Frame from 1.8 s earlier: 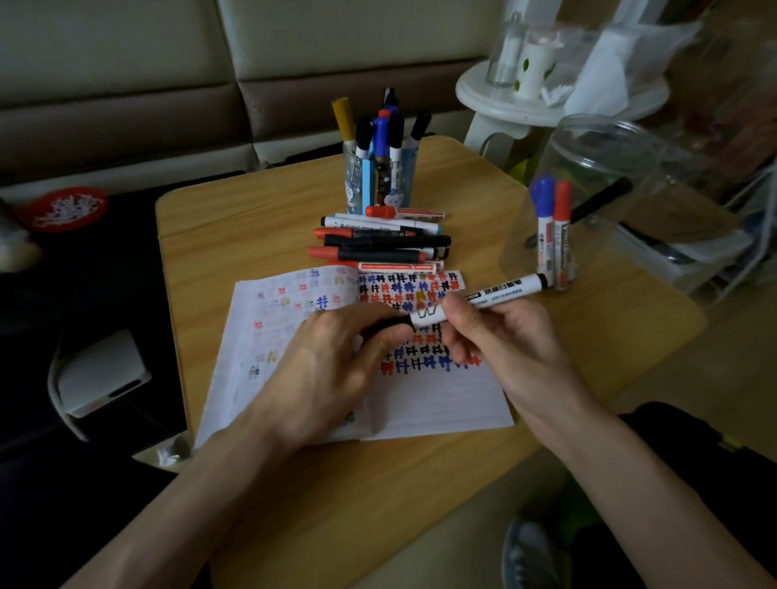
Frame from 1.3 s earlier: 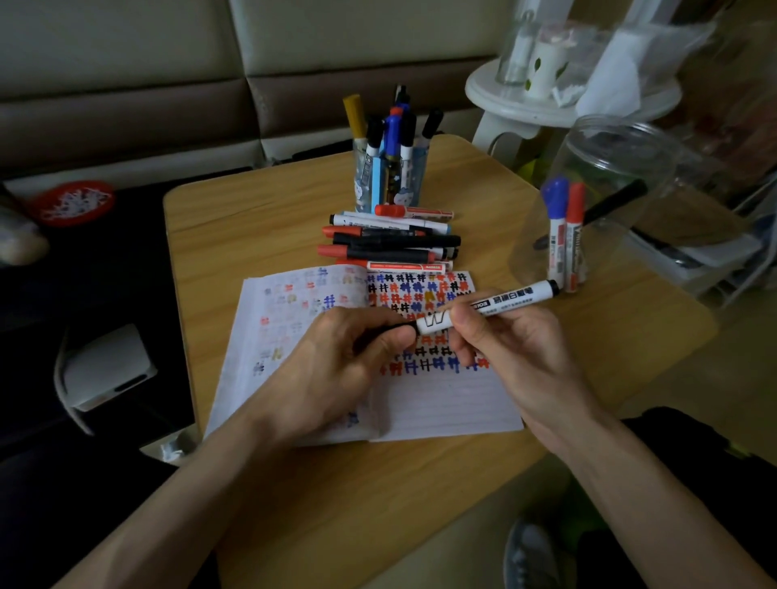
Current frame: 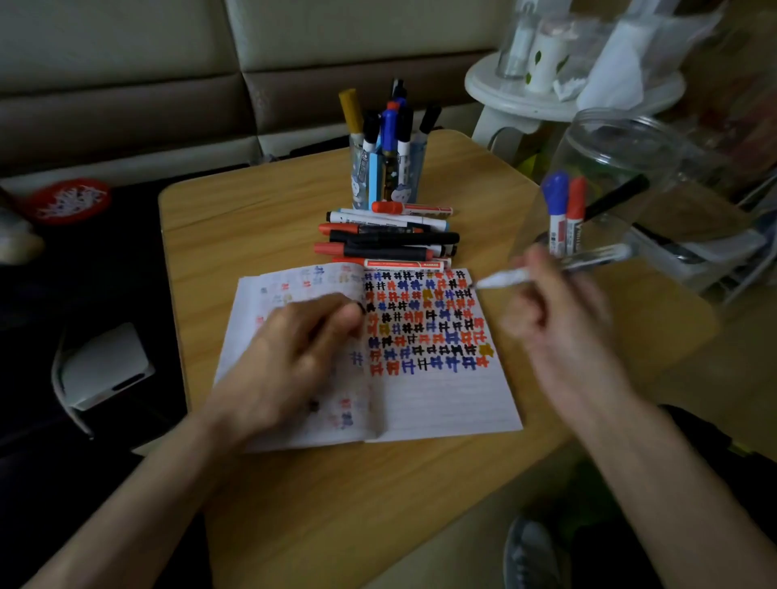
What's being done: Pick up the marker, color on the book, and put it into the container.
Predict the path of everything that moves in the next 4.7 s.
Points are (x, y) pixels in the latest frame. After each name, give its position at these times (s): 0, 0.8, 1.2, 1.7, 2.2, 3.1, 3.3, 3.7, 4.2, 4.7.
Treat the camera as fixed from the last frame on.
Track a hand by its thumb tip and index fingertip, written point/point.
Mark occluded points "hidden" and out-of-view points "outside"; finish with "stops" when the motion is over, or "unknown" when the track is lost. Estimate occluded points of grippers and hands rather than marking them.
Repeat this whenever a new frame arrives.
white whiteboard marker with black cap: (546, 268) (483, 303) (501, 285) (441, 334) (437, 337) (445, 336) (449, 336) (437, 342) (444, 337) (482, 313)
left hand: (366, 307)/(361, 345) (365, 352)/(372, 342) (364, 349)/(374, 345) (357, 353)/(364, 348) (358, 349)/(365, 345) (357, 354)/(365, 345) (356, 353)/(362, 347) (357, 353)/(363, 346) (357, 352)/(363, 346) (357, 347)/(367, 328)
right hand: (529, 257)/(503, 271) (448, 310)/(451, 336) (458, 291)/(462, 319) (400, 344)/(401, 354) (396, 347)/(397, 357) (400, 352)/(400, 355) (404, 349)/(407, 360) (396, 353)/(394, 359) (400, 352)/(401, 358) (443, 318)/(443, 318)

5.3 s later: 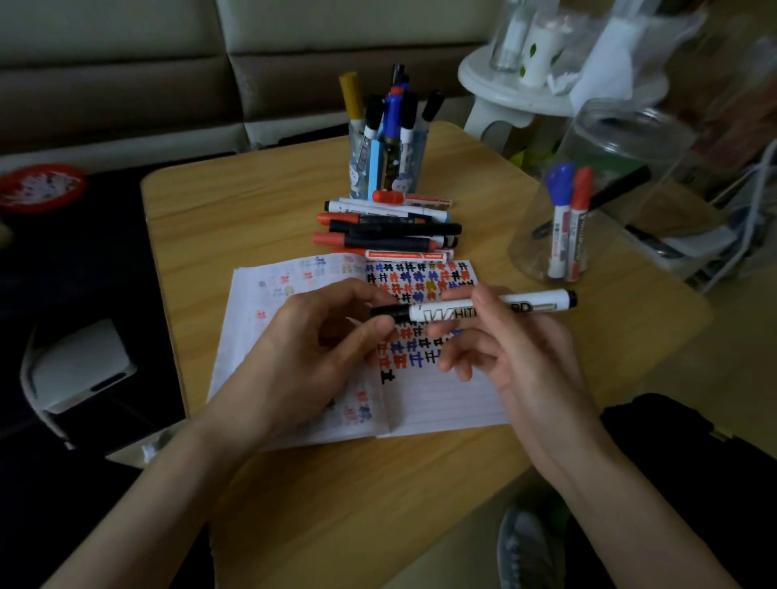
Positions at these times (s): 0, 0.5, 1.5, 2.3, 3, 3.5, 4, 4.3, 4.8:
white whiteboard marker with black cap: (476, 307) (476, 303) (485, 150) (603, 159) (592, 206) stops
all-black marker: (398, 228) (398, 228) (398, 228) (398, 228) (398, 228) (398, 228) (398, 228) (399, 234) (471, 281)
left hand: (388, 321)/(400, 309) (392, 312)/(408, 297) (432, 178)/(436, 177) (657, 105)/(638, 112) (532, 144)/(542, 131) (349, 254)/(347, 228) (361, 239)/(352, 212) (363, 234)/(361, 211) (429, 304)/(434, 280)
right hand: (480, 298)/(446, 303) (479, 299)/(443, 302) (522, 258)/(535, 215) (604, 244)/(619, 208) (585, 259)/(591, 230) (513, 274)/(519, 249) (480, 276)/(481, 254) (479, 287)/(479, 264) (483, 264)/(466, 296)

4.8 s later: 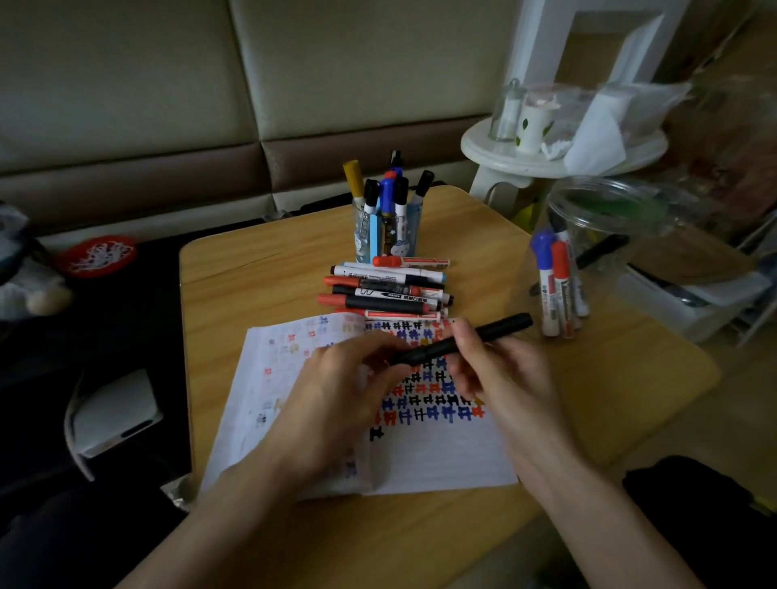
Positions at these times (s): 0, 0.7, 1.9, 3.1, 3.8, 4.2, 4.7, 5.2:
all-black marker: (461, 340) (492, 352) (420, 394) (428, 394) (412, 385) (418, 392) (456, 367) (723, 407)
left hand: (410, 366)/(416, 343) (349, 367)/(359, 371) (365, 395)/(373, 380) (357, 380)/(373, 358) (375, 396)/(381, 375) (378, 405)/(385, 382) (414, 403)/(415, 376) (567, 445)/(567, 413)
right hand: (458, 330)/(446, 358) (478, 350)/(465, 370) (409, 401)/(405, 402) (414, 401)/(412, 403) (423, 387)/(417, 379) (418, 400)/(414, 387) (469, 363)/(458, 344) (656, 381)/(651, 379)

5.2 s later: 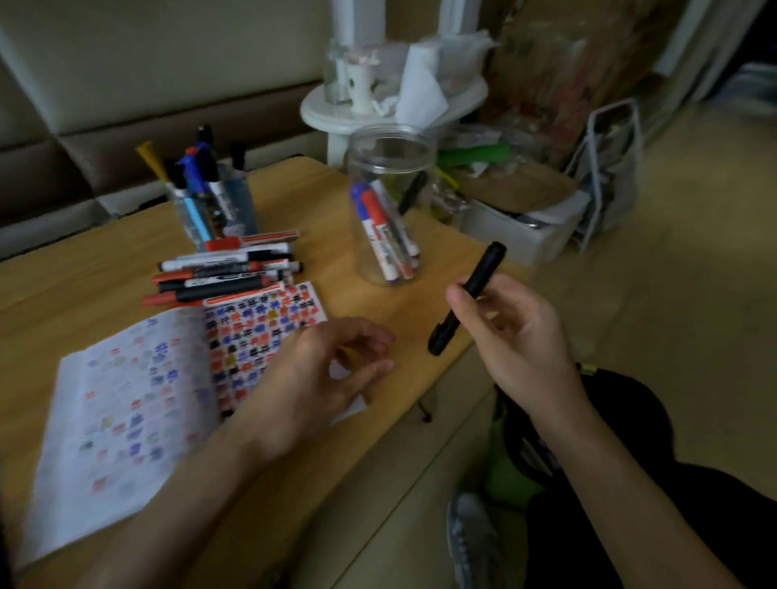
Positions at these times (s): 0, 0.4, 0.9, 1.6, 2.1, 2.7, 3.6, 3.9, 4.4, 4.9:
all-black marker: (467, 298) (638, 370) hidden hidden hidden hidden hidden hidden hidden hidden
black marker with red cap: (208, 290) (208, 290) (208, 290) (208, 290) (217, 284) (273, 315) (295, 344) (295, 347) (295, 349) (301, 350)
left hand: (391, 366)/(395, 340) (484, 381)/(494, 361) (332, 357)/(346, 345) (165, 296)/(152, 275) (152, 299)/(151, 291) (213, 353)/(230, 343) (203, 373)/(212, 361) (203, 376)/(211, 365) stops
right hand: (450, 292)/(446, 292) (650, 309)/(656, 293) (519, 302)/(514, 288) (274, 305)/(272, 291) (267, 320)/(266, 305) (231, 324)/(238, 352) (251, 364)/(254, 388) (245, 372)/(250, 384) (241, 375)/(250, 385) (251, 374)/(258, 388)

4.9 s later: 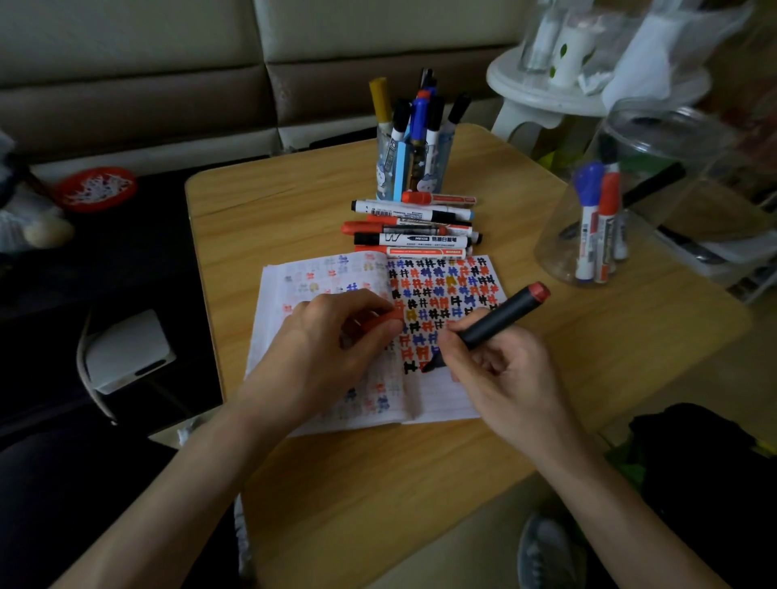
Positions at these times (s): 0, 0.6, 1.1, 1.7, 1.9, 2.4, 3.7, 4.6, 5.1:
black marker with red cap: (487, 327) (489, 322) (522, 304) (486, 313) (487, 315) (474, 268) (617, 202) stops
white whiteboard marker with black cap: (413, 240) (413, 240) (413, 240) (413, 240) (413, 240) (413, 240) hidden (422, 241) (466, 246)
left hand: (401, 321)/(404, 317) (399, 321)/(409, 308) (412, 324)/(421, 309) (413, 316)/(422, 307) (412, 316)/(426, 305) (429, 290)/(436, 277) (549, 148)/(544, 133) (374, 240)/(363, 232) (394, 260)/(405, 245)
right hand: (444, 337)/(445, 353) (444, 335)/(447, 348) (484, 305)/(474, 305) (482, 313)/(454, 310) (478, 315)/(454, 314) (499, 294)/(486, 276) (612, 280)/(615, 257) (508, 296)/(508, 281) (492, 285)/(482, 289)

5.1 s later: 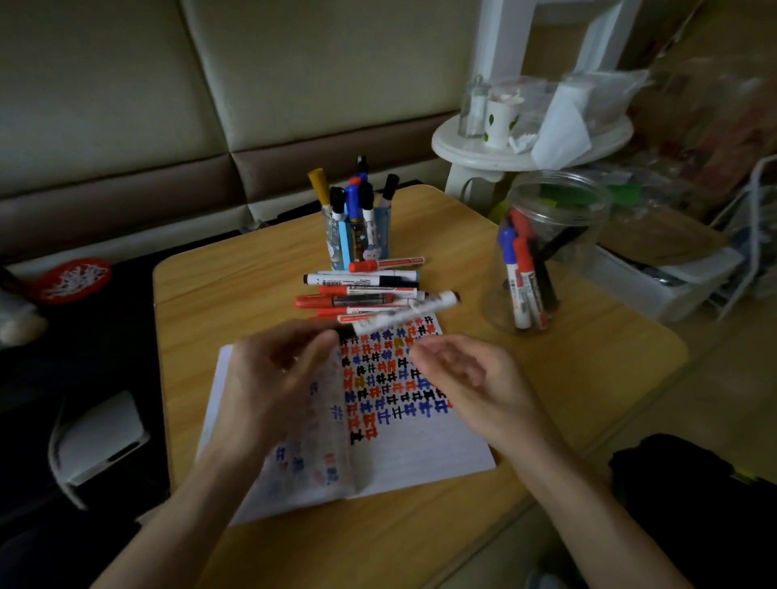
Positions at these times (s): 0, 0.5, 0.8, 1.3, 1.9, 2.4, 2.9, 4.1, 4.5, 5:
white whiteboard marker with black cap: (395, 318) (442, 360) (443, 365) (439, 379) (473, 365) (446, 384) (445, 389) (472, 373) (452, 369) (441, 380)
left hand: (329, 339)/(338, 323) (383, 390)/(398, 382) (373, 391)/(390, 394) (359, 398)/(373, 414) (336, 406)/(347, 397) (349, 401)/(355, 394) (347, 404)/(352, 398) (349, 407)/(357, 383) (356, 405)/(361, 391) (359, 403)/(372, 389)
right hand: (417, 355)/(414, 357) (397, 367)/(393, 384) (395, 373)/(387, 380) (389, 393)/(382, 392) (420, 383)/(417, 397) (393, 403)/(394, 408) (390, 406)/(395, 414) (416, 386)/(412, 387) (406, 387)/(400, 381) (411, 384)/(395, 386)

